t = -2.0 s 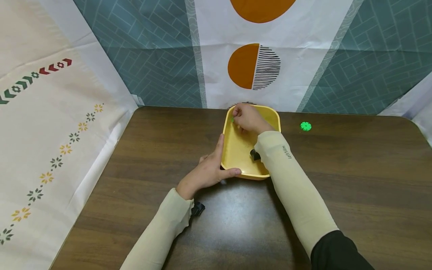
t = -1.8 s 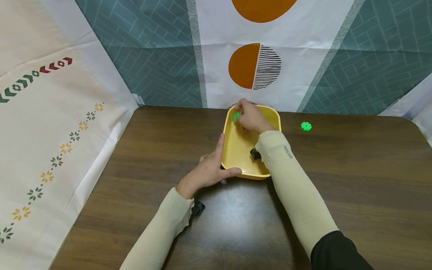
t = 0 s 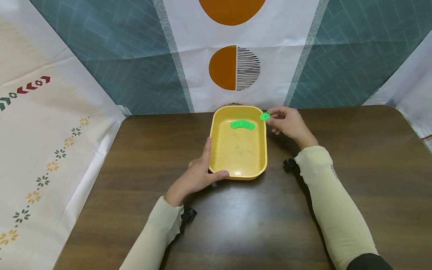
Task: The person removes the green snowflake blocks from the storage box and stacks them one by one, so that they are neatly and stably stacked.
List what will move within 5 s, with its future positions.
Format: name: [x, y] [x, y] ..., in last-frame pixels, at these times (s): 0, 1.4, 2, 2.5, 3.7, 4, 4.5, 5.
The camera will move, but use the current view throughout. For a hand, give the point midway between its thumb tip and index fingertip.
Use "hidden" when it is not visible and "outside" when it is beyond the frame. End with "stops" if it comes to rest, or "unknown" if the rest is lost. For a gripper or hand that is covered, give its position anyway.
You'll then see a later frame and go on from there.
green snowflake block: [265, 116] [265, 117] [264, 118] [277, 113] [293, 121] stops
right hand: [264, 117] [264, 118] [263, 118] [277, 114] [294, 121] stops

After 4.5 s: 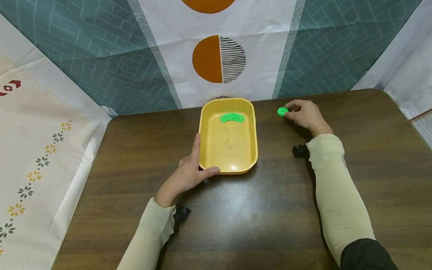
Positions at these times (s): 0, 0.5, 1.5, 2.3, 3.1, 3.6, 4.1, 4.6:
green snowflake block: [223, 119] [223, 119] [223, 119] [223, 119] [223, 119] [222, 119] [220, 120] [212, 120]
right hand: [283, 111] [283, 112] [285, 110] [270, 96] [214, 105] [220, 117] [221, 123] [212, 122]

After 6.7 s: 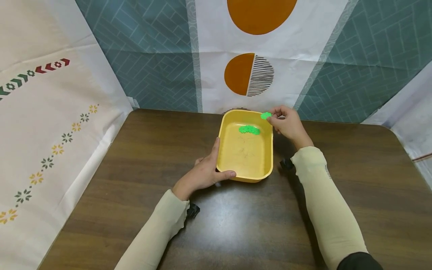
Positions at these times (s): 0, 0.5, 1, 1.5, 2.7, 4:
green snowflake block: [266, 116] [271, 122] [273, 123] [288, 120] [297, 130] [297, 131]
right hand: [266, 117] [271, 123] [272, 125] [287, 122] [299, 131] [298, 131]

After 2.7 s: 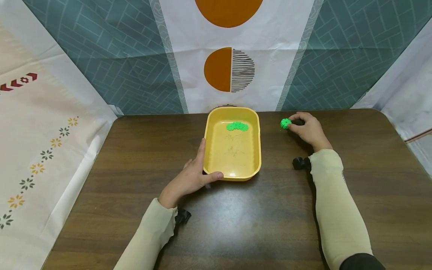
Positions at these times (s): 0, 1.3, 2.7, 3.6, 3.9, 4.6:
green snowflake block: [230, 127] [230, 127] [230, 127] [230, 127] [226, 128] [218, 128]
right hand: [288, 123] [287, 123] [272, 101] [218, 112] [221, 120] [218, 122]

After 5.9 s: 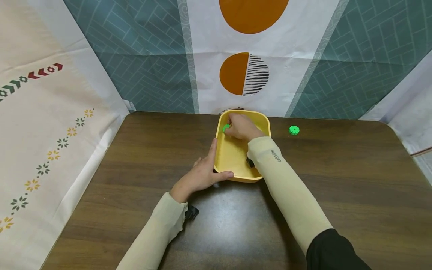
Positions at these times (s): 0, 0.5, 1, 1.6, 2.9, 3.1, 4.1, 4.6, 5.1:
green snowflake block: [226, 128] [225, 117] [219, 120] [220, 120] [253, 99] [261, 105] [299, 126] [296, 128] [295, 128]
right hand: [226, 128] [224, 119] [220, 122] [221, 122] [253, 102] [262, 108] [300, 127] [297, 129] [296, 129]

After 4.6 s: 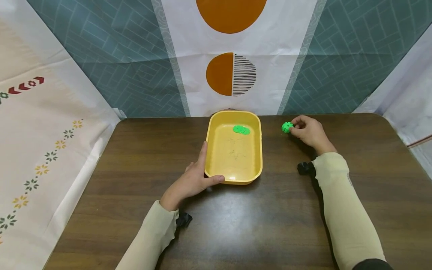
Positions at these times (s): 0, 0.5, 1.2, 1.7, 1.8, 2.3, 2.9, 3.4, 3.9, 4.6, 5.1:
right hand: [289, 126] [289, 126] [289, 127] [289, 127] [289, 127] [289, 127] [290, 124] [285, 112] [266, 105] [233, 106] [226, 113]

